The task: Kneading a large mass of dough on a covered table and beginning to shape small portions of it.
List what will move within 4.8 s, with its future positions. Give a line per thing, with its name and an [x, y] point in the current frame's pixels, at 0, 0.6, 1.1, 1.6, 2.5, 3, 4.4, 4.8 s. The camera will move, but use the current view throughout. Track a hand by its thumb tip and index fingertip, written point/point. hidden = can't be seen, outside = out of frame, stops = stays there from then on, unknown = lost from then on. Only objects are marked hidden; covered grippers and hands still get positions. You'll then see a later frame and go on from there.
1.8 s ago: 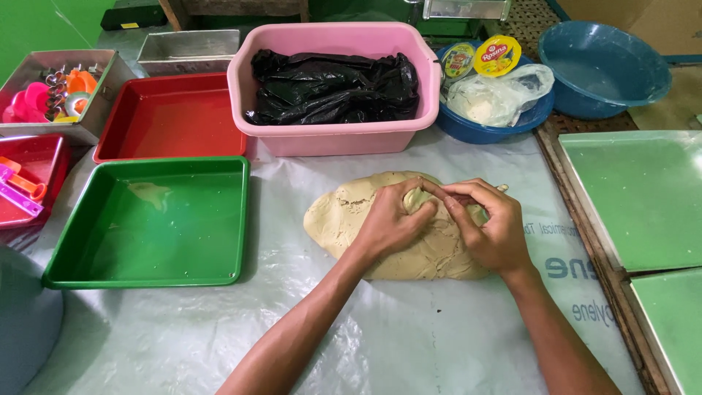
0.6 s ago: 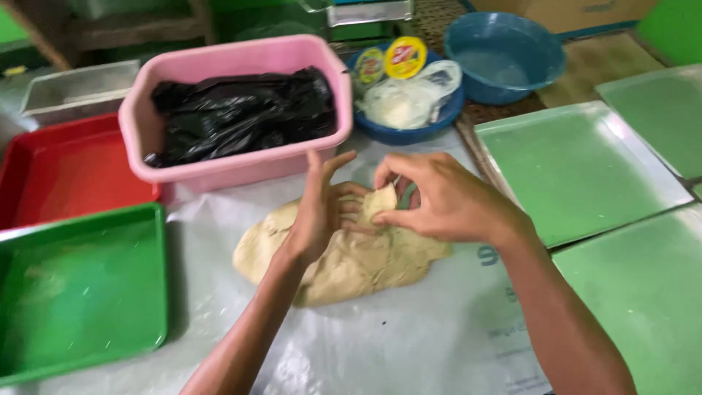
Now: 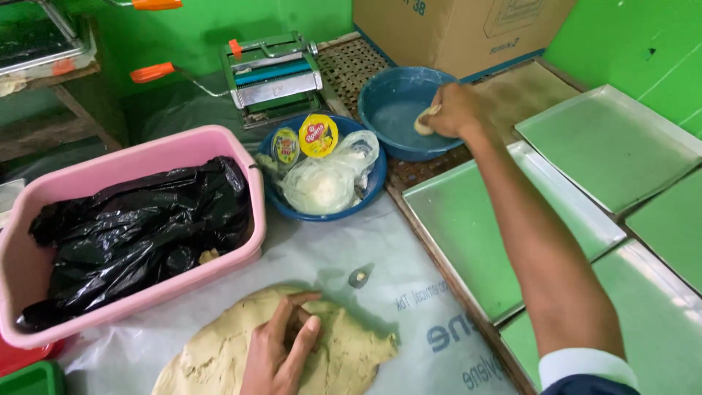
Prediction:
small piece of dough: [426, 120] [417, 131] [426, 78] [276, 299] outside outside outside outside
left hand: [314, 323]/[319, 302] [322, 318]/[324, 301] [314, 306]/[320, 296] [201, 333]/[253, 292] [170, 367]/outside outside/[241, 360] outside/[232, 368] [186, 372]/outside
right hand: [426, 123]/[439, 111] [420, 135]/[426, 120] [438, 82]/[427, 80] [293, 289]/[271, 275] outside/[200, 390] outside outside/[175, 365] outside/[198, 366]

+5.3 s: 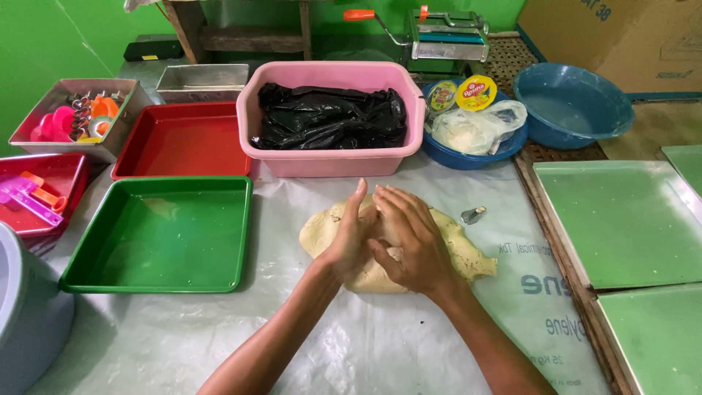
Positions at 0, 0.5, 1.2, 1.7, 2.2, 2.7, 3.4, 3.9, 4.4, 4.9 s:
small piece of dough: [378, 217] [384, 220] [391, 225] [389, 226] [386, 227] [447, 230] [416, 236] [381, 221] [373, 214] [378, 211]
left hand: [357, 179]/[405, 208] [360, 176]/[415, 200] [401, 207]/[387, 169] [384, 196]/[399, 233] [363, 172]/[390, 193] [372, 184]/[408, 227] [378, 197]/[406, 193] [378, 197]/[395, 177] [394, 220]/[412, 204] [396, 216]/[394, 219]
right hand: [367, 239]/[374, 198] [445, 202]/[432, 244] [397, 223]/[378, 188] [417, 214]/[405, 180] [372, 256]/[379, 201] [416, 203]/[424, 225] [415, 213]/[419, 248] [393, 232]/[378, 209] [375, 226]/[401, 195] [400, 231]/[410, 180]

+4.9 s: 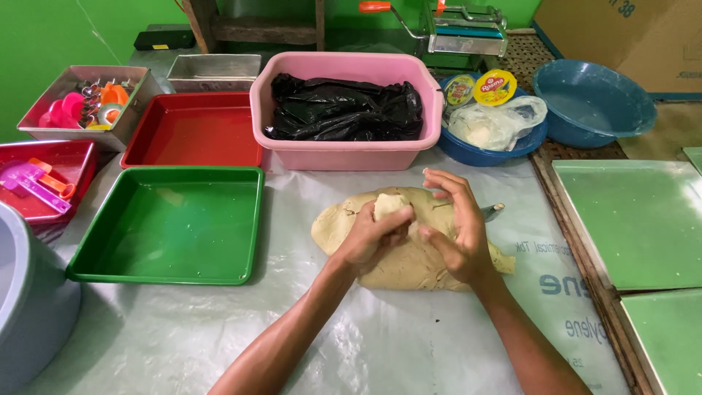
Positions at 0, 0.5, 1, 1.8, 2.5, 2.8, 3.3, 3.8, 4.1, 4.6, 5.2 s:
small piece of dough: [391, 206] [382, 208] [390, 205] [394, 221] [454, 177] [597, 48] [585, 111] [586, 115] [605, 88] [626, 46] [374, 219]
left hand: [409, 211]/[406, 215] [414, 200]/[397, 216] [425, 209]/[424, 199] [392, 186]/[407, 229] [391, 123]/[433, 124] [445, 138]/[478, 181] [450, 193]/[470, 226] [453, 203]/[468, 233] [457, 197]/[470, 227] [462, 191]/[475, 212] [396, 193]/[402, 192]
right hand: [414, 226]/[425, 175] [421, 213]/[421, 185] [430, 206]/[433, 179] [439, 201]/[423, 198] [448, 193]/[449, 168] [597, 71]/[600, 36] [593, 115]/[599, 112] [596, 123]/[601, 116] [610, 97]/[619, 91] [652, 47]/[624, 46] [372, 214]/[374, 205]

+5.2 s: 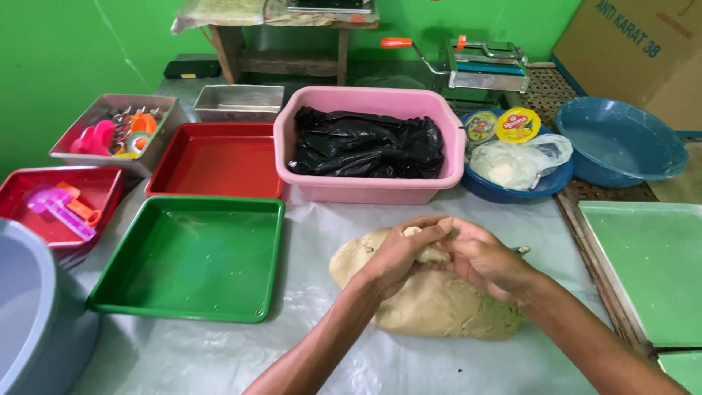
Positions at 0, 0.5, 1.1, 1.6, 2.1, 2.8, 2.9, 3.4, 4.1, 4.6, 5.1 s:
small piece of dough: [426, 246] [410, 243] [405, 244] [437, 241] [470, 237] [444, 249] [442, 248] [413, 238] [411, 248] [416, 252] [446, 251]
left hand: [450, 223]/[451, 223] [419, 219]/[429, 225] [402, 205]/[415, 256] [364, 192]/[427, 207] [409, 212]/[433, 214] [412, 217]/[425, 208] [413, 217]/[426, 209] [417, 215]/[422, 200] [426, 222]/[436, 217] [421, 215]/[428, 229] [404, 203]/[449, 214]
right hand: [425, 241]/[426, 232] [449, 220]/[450, 210] [422, 217]/[425, 215] [404, 239]/[406, 214] [442, 219]/[446, 243] [442, 223]/[436, 250] [441, 227]/[433, 250] [415, 250]/[407, 228] [468, 221]/[446, 204] [439, 245]/[441, 216] [429, 239]/[432, 227]

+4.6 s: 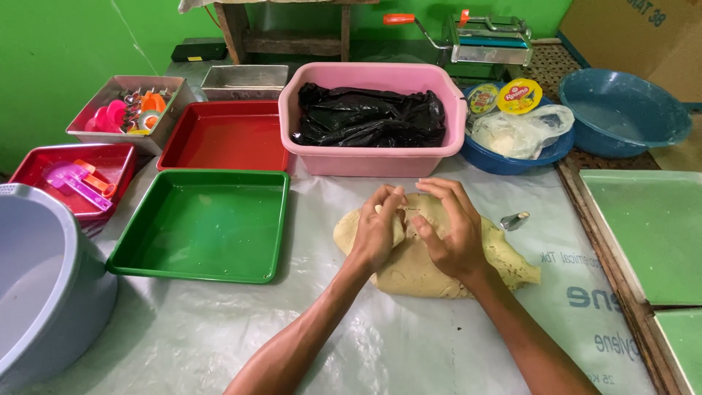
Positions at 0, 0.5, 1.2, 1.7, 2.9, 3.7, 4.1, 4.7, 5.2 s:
small piece of dough: [395, 226] [423, 223] [455, 224] [395, 219] [385, 201] [482, 220] [463, 225] [390, 207] [392, 224]
left hand: [397, 188]/[407, 202] [378, 176]/[429, 185] [392, 188]/[412, 182] [404, 199]/[417, 179] [405, 186]/[407, 227] [418, 197]/[446, 206] [418, 200]/[433, 186] [412, 201]/[415, 181] [397, 184]/[407, 229]
right hand: [413, 216]/[415, 186] [403, 211]/[405, 198] [445, 194]/[441, 236] [398, 239]/[394, 212] [422, 212]/[422, 172] [469, 192]/[461, 216] [471, 178]/[471, 219] [407, 217]/[419, 172] [445, 206]/[443, 166]

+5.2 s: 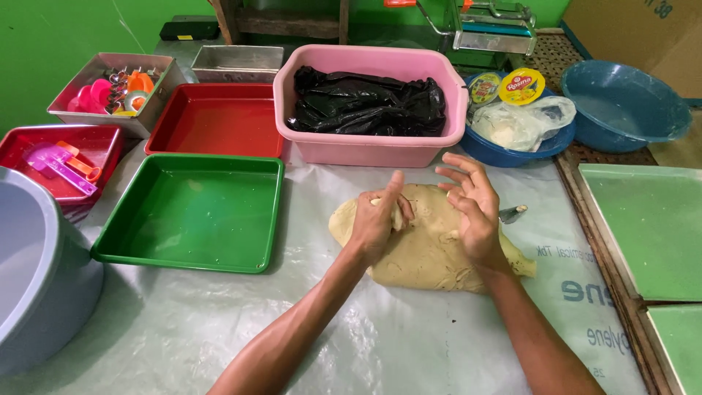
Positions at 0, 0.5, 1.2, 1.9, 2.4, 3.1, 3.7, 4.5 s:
small piece of dough: [393, 214] [388, 206] [421, 206] [460, 206] [406, 205] [397, 196] [392, 220] [467, 218]
left hand: [400, 172]/[408, 219] [374, 171]/[416, 192] [379, 163]/[448, 199] [424, 195]/[417, 170] [426, 202]/[417, 165] [402, 177]/[419, 177] [385, 173]/[416, 187] [415, 173]/[411, 171]
right hand: [449, 196]/[448, 154] [447, 191]/[433, 169] [419, 208]/[417, 194] [480, 178]/[459, 192] [402, 213]/[401, 191] [401, 216]/[401, 182] [425, 203]/[418, 186] [439, 183]/[443, 223]

